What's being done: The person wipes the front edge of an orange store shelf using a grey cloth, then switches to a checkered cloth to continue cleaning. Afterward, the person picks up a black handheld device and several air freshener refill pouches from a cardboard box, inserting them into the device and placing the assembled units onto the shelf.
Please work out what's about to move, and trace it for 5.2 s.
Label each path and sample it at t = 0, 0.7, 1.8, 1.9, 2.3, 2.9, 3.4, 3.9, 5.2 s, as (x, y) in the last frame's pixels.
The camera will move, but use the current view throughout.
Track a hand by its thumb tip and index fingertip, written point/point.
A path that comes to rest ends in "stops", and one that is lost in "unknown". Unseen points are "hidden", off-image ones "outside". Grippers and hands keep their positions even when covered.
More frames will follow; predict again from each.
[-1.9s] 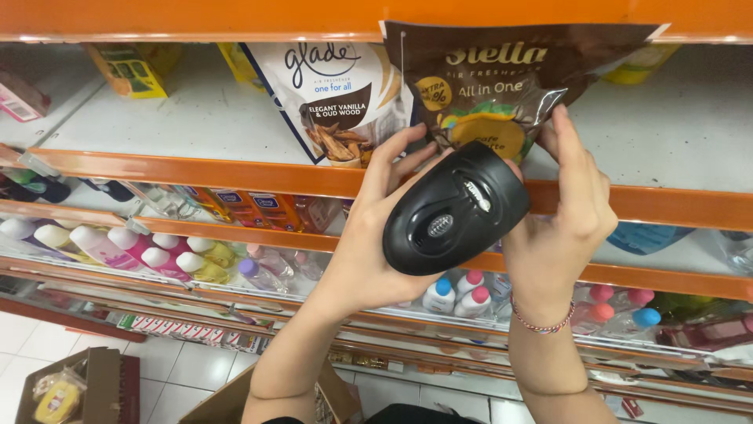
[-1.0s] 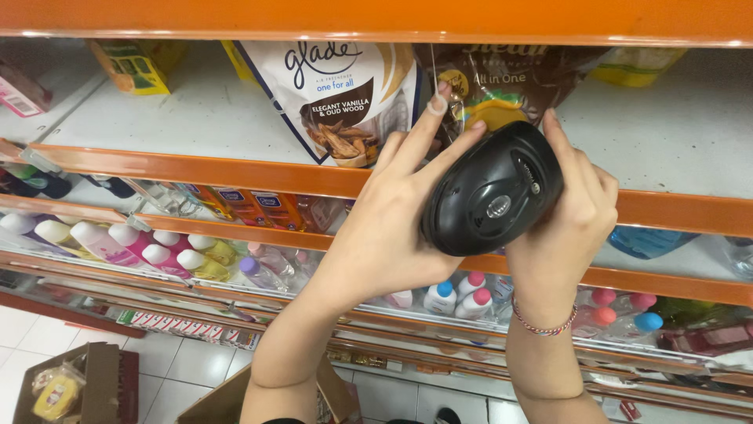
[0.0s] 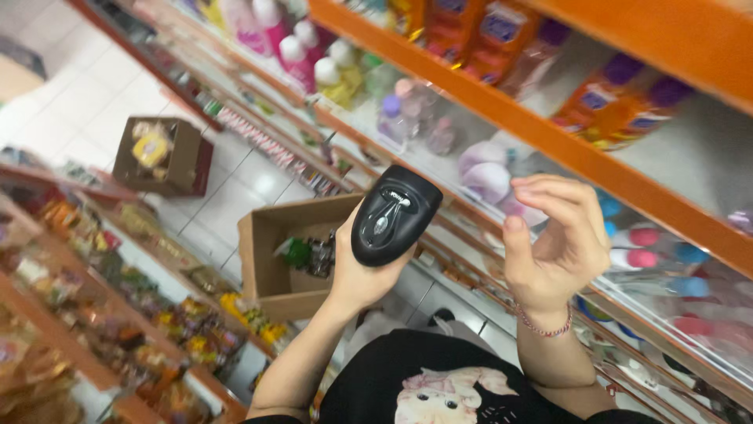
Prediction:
black handheld barcode scanner: (394, 216) (285, 225) (296, 234) (295, 237) (286, 228) (300, 222) (366, 274) (431, 328) outside
brown Stella air freshener pouch: hidden hidden (339, 225) (334, 215) (296, 190) (375, 217) (460, 239) (538, 283) outside
left hand: (414, 241)/(400, 206) (297, 231)/(287, 227) (308, 238)/(302, 235) (308, 244)/(304, 243) (302, 245)/(299, 228) (306, 254)/(303, 193) (368, 303)/(375, 268) (412, 346)/(463, 314) outside
right hand: (508, 206)/(523, 193) (331, 227)/(331, 212) (350, 222)/(352, 220) (350, 217)/(352, 215) (316, 228)/(318, 221) (383, 257)/(387, 234) (433, 277)/(446, 253) (516, 349)/(538, 314) outside

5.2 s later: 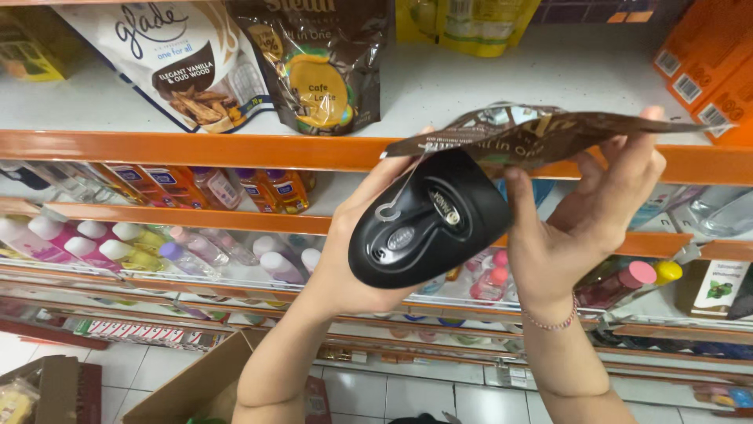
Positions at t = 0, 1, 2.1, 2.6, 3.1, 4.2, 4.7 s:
black handheld barcode scanner: (428, 219) (436, 194) (229, 404) (233, 389) (254, 380) (248, 382) (236, 410)
brown Stella air freshener pouch: (529, 135) (457, 80) hidden hidden hidden hidden hidden
pink Stella air freshener pouch: (288, 334) (288, 334) (288, 334) (288, 334) (288, 334) (282, 345) (244, 359)
checkered cloth: hidden hidden hidden (293, 360) (322, 367) (284, 410) (284, 410)
left hand: (434, 267)/(421, 169) (435, 237)/(431, 152) (256, 407)/(242, 399) (246, 385)/(235, 386) (265, 380)/(256, 380) (261, 380)/(251, 378) outside/(237, 384)
right hand: (515, 181)/(637, 142) (480, 141)/(548, 82) (277, 337)/(268, 320) (288, 357)/(276, 335) (316, 371)/(311, 357) (304, 349)/(302, 342) (293, 358)/(295, 343)

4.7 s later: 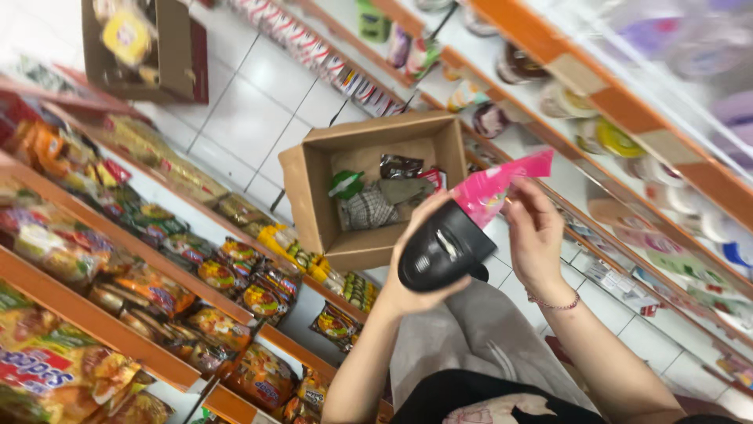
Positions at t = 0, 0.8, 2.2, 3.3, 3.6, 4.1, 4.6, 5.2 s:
black handheld barcode scanner: (444, 247) outside outside hidden hidden hidden hidden outside
pink Stella air freshener pouch: (494, 188) outside hidden hidden hidden hidden hidden hidden
left hand: (463, 283)/(447, 211) outside unknown
right hand: (519, 206)/(515, 182) outside unknown

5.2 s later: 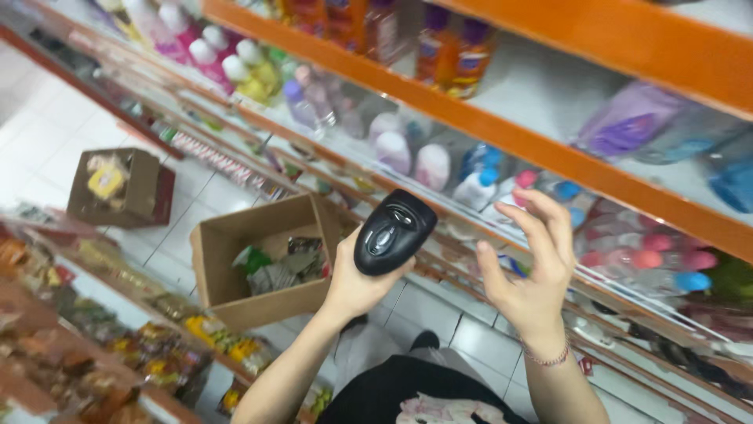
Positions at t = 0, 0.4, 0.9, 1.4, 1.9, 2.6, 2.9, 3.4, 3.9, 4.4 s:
black handheld barcode scanner: (394, 232) (278, 263) (289, 229) (307, 235) (308, 230) (255, 241) (301, 280) (292, 275) (293, 267) (262, 223)
red Stella air freshener pouch: hidden (343, 248) (343, 248) (343, 248) (338, 219) (277, 192) (298, 211) (331, 248) (321, 192) (296, 153)
grey cloth: (301, 264) (301, 264) (329, 238) (352, 245) (331, 238) (287, 222) stops
left hand: (410, 261)/(398, 230) (295, 271)/(290, 266) (297, 236)/(292, 234) (312, 243)/(306, 240) (311, 239)/(303, 235) (270, 256)/(250, 212) (321, 297)/(308, 257) (315, 304)/(304, 257) (313, 280)/(294, 260) (278, 237)/(258, 203)
right hand: (484, 244)/(501, 207) (317, 221)/(312, 205) (337, 237)/(337, 229) (361, 237)/(365, 236) (346, 231)/(347, 228) (326, 218)/(321, 212) (337, 244)/(338, 245) (363, 267)/(352, 239) (337, 220)/(335, 194) (305, 188)/(310, 173)

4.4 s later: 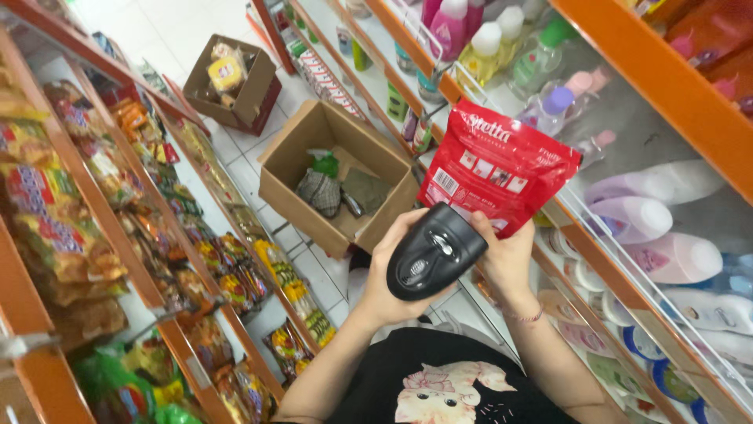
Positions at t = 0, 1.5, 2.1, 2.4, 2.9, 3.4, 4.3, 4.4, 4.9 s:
black handheld barcode scanner: (434, 252) (492, 83) outside outside outside outside (290, 129) (293, 143) (314, 182)
red Stella air freshener pouch: (494, 168) (634, 106) outside outside outside outside stops
left hand: (452, 282)/(435, 222) (465, 113)/(556, 35) (679, 48)/outside outside outside (736, 2)/outside (307, 143)/(297, 133) (310, 152)/(300, 146) (326, 183)/(322, 185)
right hand: (475, 212)/(482, 194) (590, 150)/(646, 121) outside outside outside outside (374, 107)/(372, 92) (365, 130)/(362, 118) (369, 226)/(373, 225)

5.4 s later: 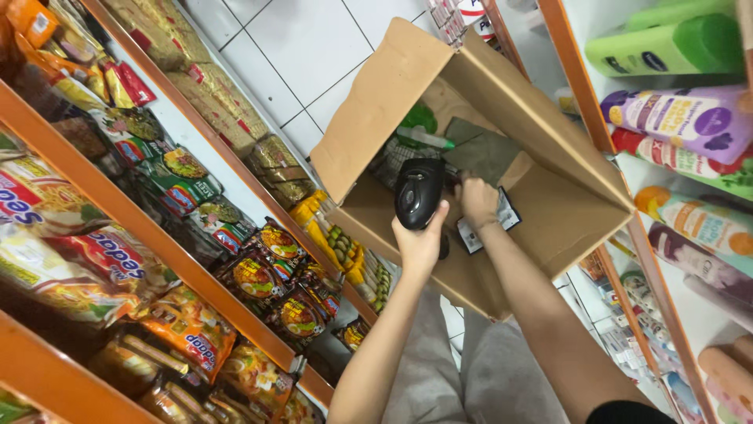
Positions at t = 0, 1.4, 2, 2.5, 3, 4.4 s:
black handheld barcode scanner: (419, 192) outside outside hidden hidden hidden
right hand: (456, 187)/(465, 182) outside outside outside unknown

